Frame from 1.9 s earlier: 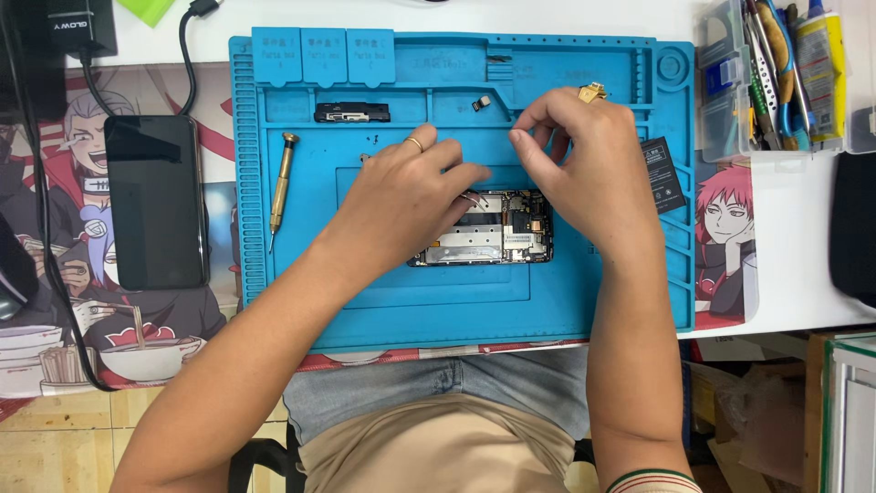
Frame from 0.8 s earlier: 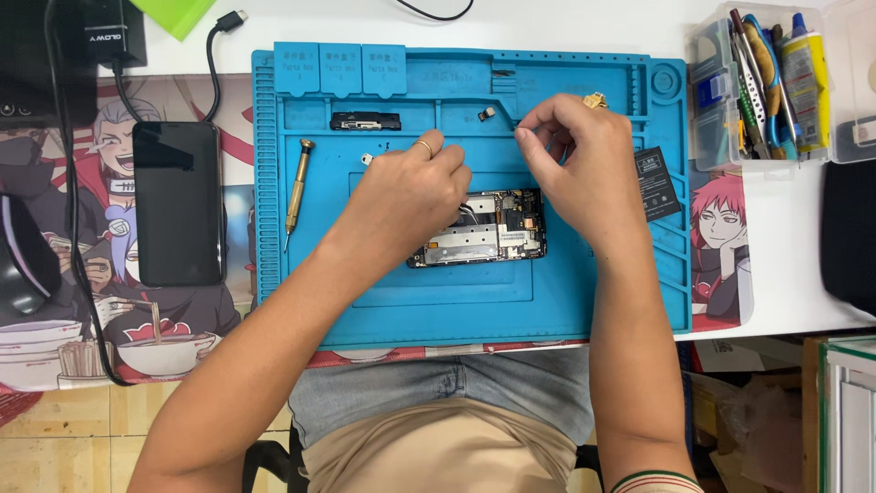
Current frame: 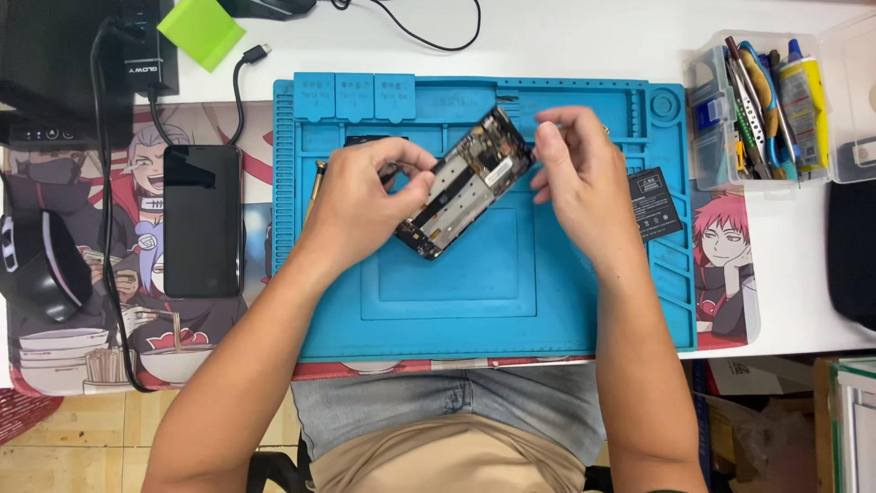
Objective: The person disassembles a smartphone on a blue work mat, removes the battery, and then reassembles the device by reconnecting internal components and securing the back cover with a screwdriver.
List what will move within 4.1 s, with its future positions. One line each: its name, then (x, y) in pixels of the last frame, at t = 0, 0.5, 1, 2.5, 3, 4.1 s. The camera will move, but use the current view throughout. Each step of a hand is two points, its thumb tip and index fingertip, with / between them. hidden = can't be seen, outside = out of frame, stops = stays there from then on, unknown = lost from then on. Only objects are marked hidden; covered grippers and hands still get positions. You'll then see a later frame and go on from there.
opened smartphone chassis: (464, 182) (502, 186) (481, 252) (485, 246) stops
curved metal tweezers: (390, 174) (371, 165) (417, 182) hidden hidden hidden
left hand: (424, 176)/(434, 170) (427, 171)/(405, 126) (422, 188)/(432, 184) (433, 260)/(450, 264) (435, 260)/(453, 266) (429, 257)/(443, 266)
right hand: (549, 121)/(537, 126) (506, 186)/(497, 129) (486, 236)/(465, 209) (467, 286)/(457, 276) stops

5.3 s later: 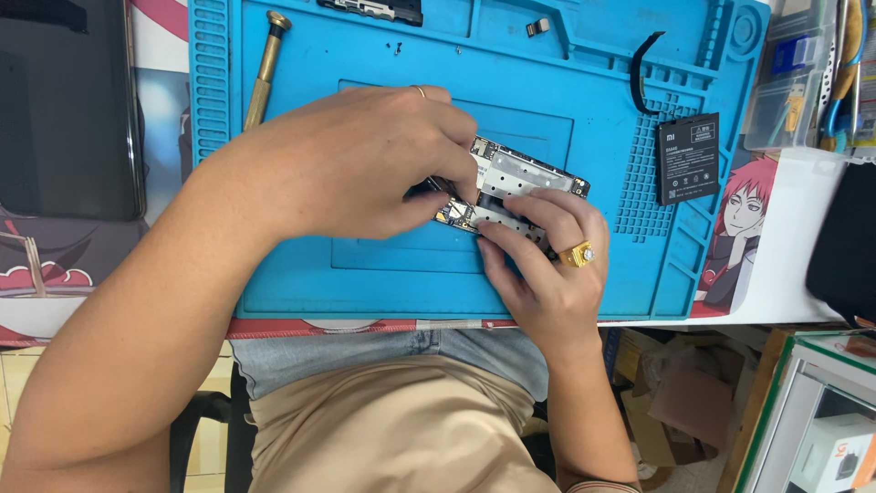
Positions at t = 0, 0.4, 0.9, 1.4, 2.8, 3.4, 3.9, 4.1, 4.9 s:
opened smartphone chassis: (508, 190) (504, 194) (495, 193) (490, 187) (507, 175) (497, 173) stops
curved metal tweezers: (441, 185) (450, 156) (451, 131) outside (166, 58) stops
small camera module: (537, 26) (537, 26) (537, 26) (537, 26) (537, 26) (533, 32) (528, 29) (512, 50) (470, 88)
left hand: (436, 188)/(445, 210) (452, 156)/(467, 160) (445, 131)/(459, 134) outside outside outside/(448, 5) (424, 15)/(457, 25) (451, 55)/(475, 43) (466, 75)/(468, 78)
right hand: (483, 228)/(484, 223) (485, 234)/(492, 234) (520, 261)/(522, 251) (479, 237)/(478, 116) (472, 225)/(439, 93) (551, 31)/(547, 20) (531, 39)/(543, 35) (516, 44)/(519, 8) (474, 80)/(481, 41)

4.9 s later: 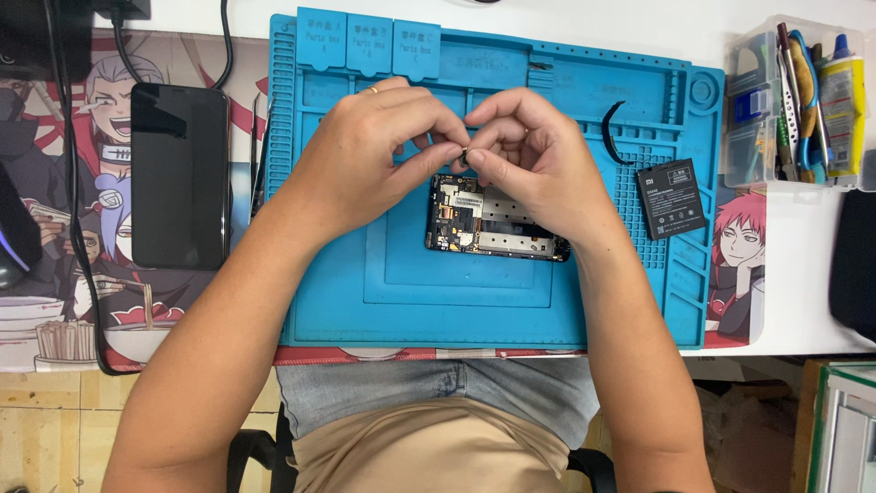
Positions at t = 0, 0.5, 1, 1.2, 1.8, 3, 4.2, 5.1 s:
left hand: (460, 147)/(461, 150) (459, 165)/(449, 168) (429, 209)/(418, 220) (431, 218)/(424, 227) (439, 196)/(436, 201) (429, 193)/(429, 199) (428, 164)/(436, 168) (425, 194)/(436, 214)
right hand: (467, 150)/(470, 124) (475, 141)/(478, 132) (498, 138)/(479, 131) (485, 163)/(472, 159) (469, 210)/(472, 197) (448, 243)/(438, 222) stops

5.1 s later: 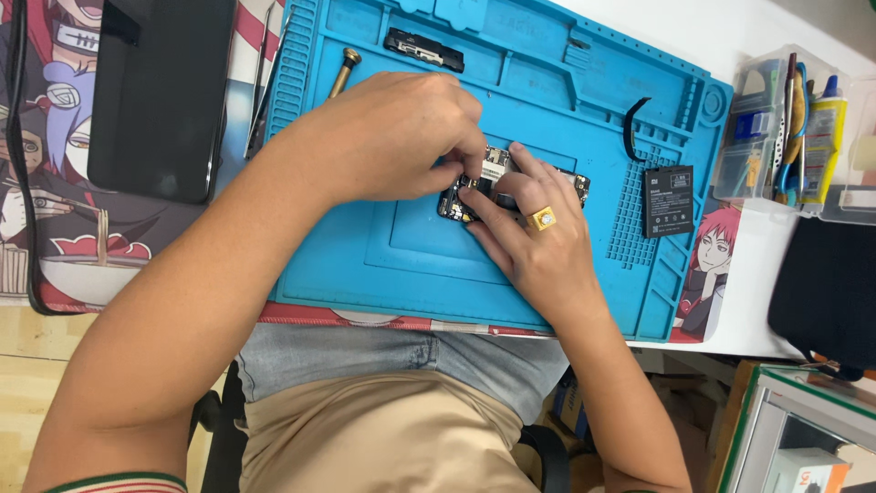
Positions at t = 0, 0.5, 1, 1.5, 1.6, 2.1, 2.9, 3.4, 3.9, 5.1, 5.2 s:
left hand: (450, 159)/(457, 183) (448, 158)/(455, 180) (444, 153)/(454, 186) (460, 89)/(475, 108) (453, 56)/(473, 71) (457, 56)/(476, 72) (462, 105)/(478, 119) (457, 137)/(474, 153) (459, 177)/(463, 180) stops

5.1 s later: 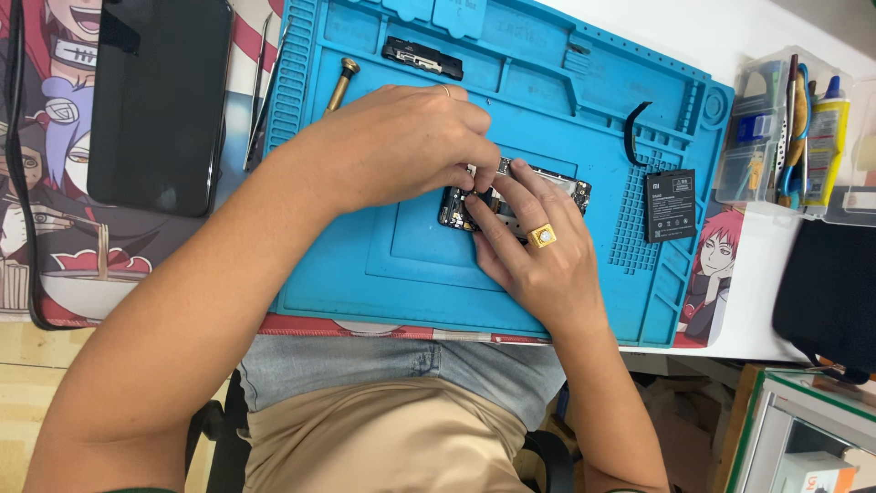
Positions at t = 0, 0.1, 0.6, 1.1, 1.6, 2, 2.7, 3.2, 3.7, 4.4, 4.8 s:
opened smartphone chassis: (515, 197) (514, 198) (514, 197) (513, 198) (513, 197) (513, 198) (514, 197) (515, 197) (538, 197) (531, 202) (531, 202)
curved black flex cable: (630, 133) (630, 133) (630, 133) (630, 133) (630, 133) (630, 133) (630, 133) (630, 133) (630, 133) (630, 133) (565, 155)
left hand: (465, 184)/(469, 187) (465, 185)/(468, 188) (467, 184)/(469, 186) (462, 184)/(467, 187) (462, 183)/(467, 186) (458, 183)/(465, 187) (457, 177)/(463, 187) (445, 167)/(451, 188) (444, 190)/(437, 223) (449, 122)/(491, 156) (535, 162)/(558, 86)
right hand: (476, 222)/(469, 200) (475, 223)/(469, 199) (476, 222)/(466, 199) (478, 222)/(466, 201) (477, 225)/(469, 200) (474, 223)/(468, 200) (465, 227)/(464, 196) (471, 226)/(468, 199) (485, 226)/(485, 197) (616, 151)/(667, 125) (570, 147)/(574, 161)

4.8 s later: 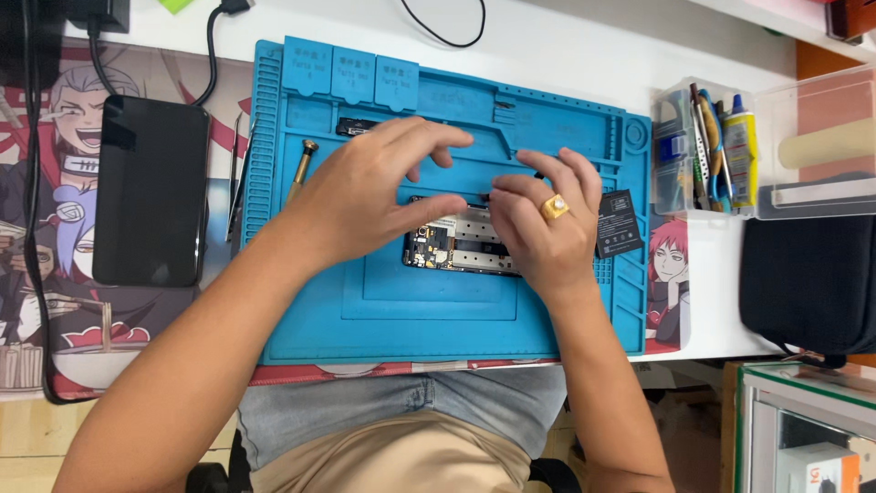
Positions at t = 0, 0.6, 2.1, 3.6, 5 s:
opened smartphone chassis: (469, 237) (474, 241) (479, 242) (422, 250) (420, 251)
curved black flex cable: (490, 197) (467, 204) (491, 205) (464, 229) (465, 230)
left hand: (462, 207)/(469, 145) (442, 170)/(445, 180) (477, 206)/(483, 207) (460, 228)/(462, 233) (458, 227)/(458, 235)
right hand: (492, 190)/(499, 201) (454, 237)/(486, 201) (493, 198)/(495, 210) (507, 240)/(490, 246) (508, 240)/(491, 244)

